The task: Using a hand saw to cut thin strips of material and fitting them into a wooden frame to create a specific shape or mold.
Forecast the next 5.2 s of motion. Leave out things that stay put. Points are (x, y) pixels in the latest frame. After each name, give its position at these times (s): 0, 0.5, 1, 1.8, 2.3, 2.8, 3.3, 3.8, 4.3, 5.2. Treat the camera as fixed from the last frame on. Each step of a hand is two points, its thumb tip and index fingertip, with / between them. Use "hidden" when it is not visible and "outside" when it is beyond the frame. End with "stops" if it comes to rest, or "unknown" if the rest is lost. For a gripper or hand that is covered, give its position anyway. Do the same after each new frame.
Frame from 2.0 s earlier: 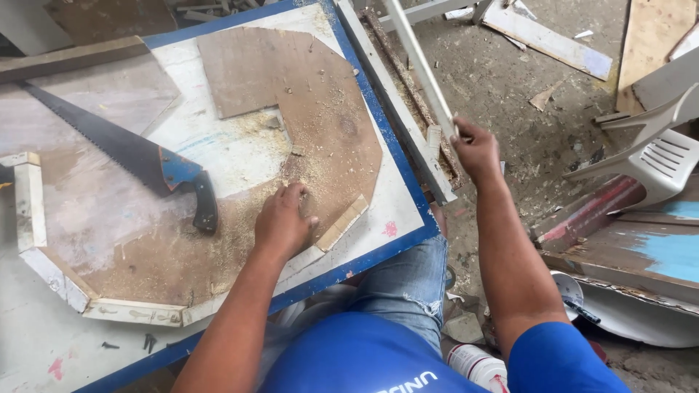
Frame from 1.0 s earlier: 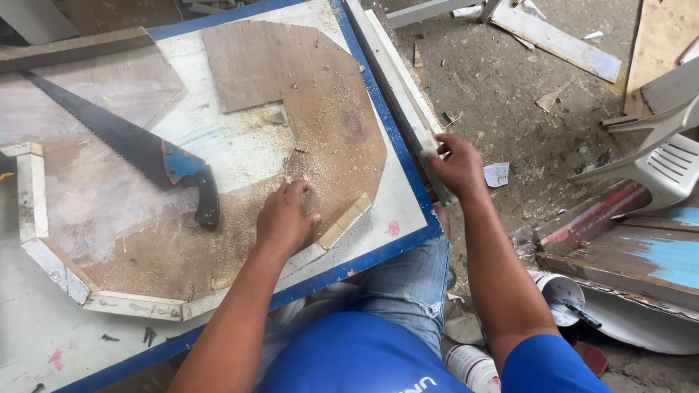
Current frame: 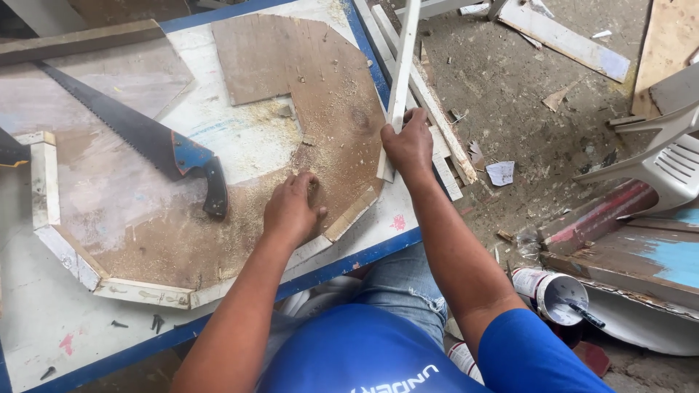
long white wooden strip: (402, 79) (405, 86) (412, 86) (417, 87) (416, 89) (419, 91) (421, 97) (420, 99) (420, 100) (414, 97)
left hand: (323, 213)/(315, 186) (324, 212)/(315, 186) (325, 213)/(316, 186) (319, 202)/(316, 186) (379, 209)/(363, 191) (372, 203)/(367, 192) (371, 201)/(365, 193) (376, 200)/(367, 192) (382, 200)/(367, 192) (377, 203)/(368, 194)
right hand: (387, 130)/(405, 120) (386, 144)/(405, 124) (395, 142)/(406, 141) (389, 137)/(409, 131) (386, 137)/(410, 131) (382, 139)/(412, 125) (386, 143)/(415, 128) (388, 145)/(416, 129) (386, 144)/(415, 129) (417, 144)/(427, 121)

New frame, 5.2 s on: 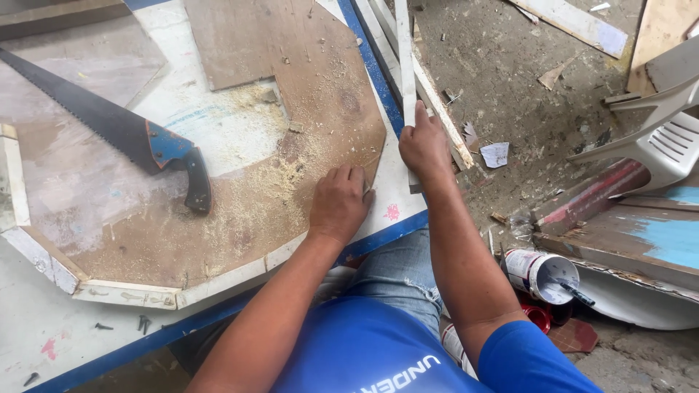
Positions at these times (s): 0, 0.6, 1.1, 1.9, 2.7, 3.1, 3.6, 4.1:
long white wooden strip: (407, 79) (398, 71) (399, 69) (403, 76) (419, 83) (426, 83) (442, 82) (446, 89)
right hand: (411, 131)/(421, 105) (391, 105)/(396, 93) (375, 105)/(397, 91) (395, 107)/(412, 88) (403, 121)/(418, 98) (404, 128)/(417, 106) (408, 111)/(447, 91) (417, 115)/(452, 97)

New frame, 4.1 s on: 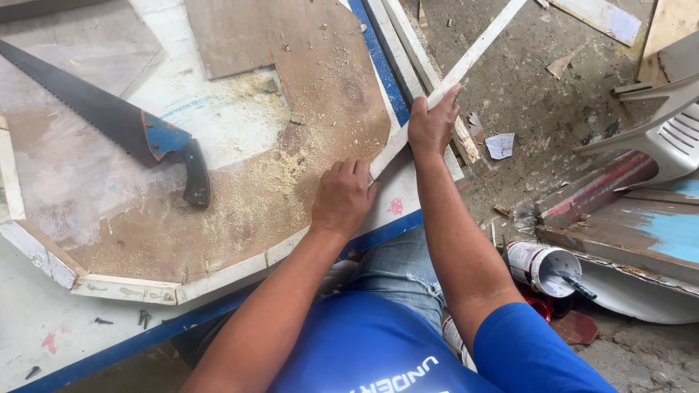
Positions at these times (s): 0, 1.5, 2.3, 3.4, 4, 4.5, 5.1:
long white wooden strip: (453, 79) (454, 107) (556, 65) (450, 66) (417, 57) (402, 58) (399, 61)
left hand: (377, 186)/(363, 178) (373, 186)/(362, 173) (364, 192)/(360, 178) (367, 192)/(362, 183) stops
right hand: (422, 106)/(460, 87) (467, 139)/(475, 93) (619, 42)/(602, 37) (435, 85)/(470, 50) (392, 75)/(429, 56) (386, 81)/(404, 67) (384, 84)/(404, 69)

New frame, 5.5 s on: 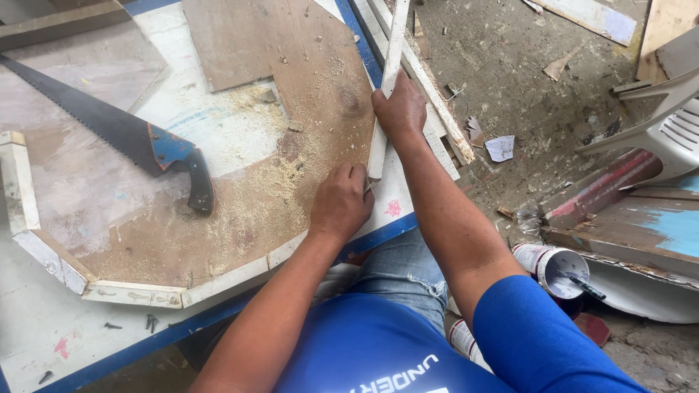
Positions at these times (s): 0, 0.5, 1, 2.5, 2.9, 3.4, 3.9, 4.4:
long white wooden strip: (392, 68) (394, 68) (393, 69) (394, 68) (393, 69) (402, 68) (409, 76) (409, 78)
right hand: (378, 90)/(393, 80) (381, 88)/(397, 74) (380, 88)/(400, 73) (381, 89)/(398, 76) (381, 89)/(398, 75) (388, 87)/(404, 73) (395, 103)/(417, 82) (393, 104)/(417, 87)

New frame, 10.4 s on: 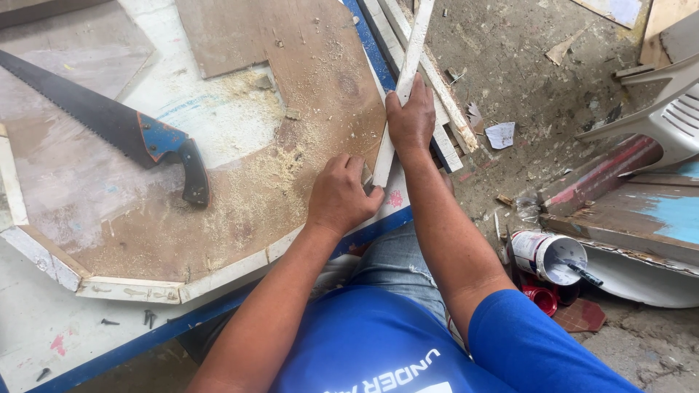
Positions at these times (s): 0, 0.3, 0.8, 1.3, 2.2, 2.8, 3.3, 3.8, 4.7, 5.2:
hand saw with blue and black handle: (114, 121) (114, 121) (114, 121) (114, 121) (87, 76) (394, 129) (406, 128) (462, 31) (442, 34) (439, 35)
left hand: (374, 187)/(358, 179) (372, 182)/(359, 175) (376, 186)/(361, 164) (378, 185)/(359, 163) (374, 182)/(357, 166) (373, 187)/(360, 168) (370, 183)/(360, 166) (370, 181)/(359, 172) stops
right hand: (392, 91)/(419, 73) (391, 90)/(418, 74) (391, 94)/(416, 76) (389, 84)/(420, 59) (176, 125)/(169, 110) (441, 238)/(440, 213) (429, 204)/(427, 178) (419, 69)/(465, 50) (405, 64)/(455, 45) (404, 67)/(451, 47)

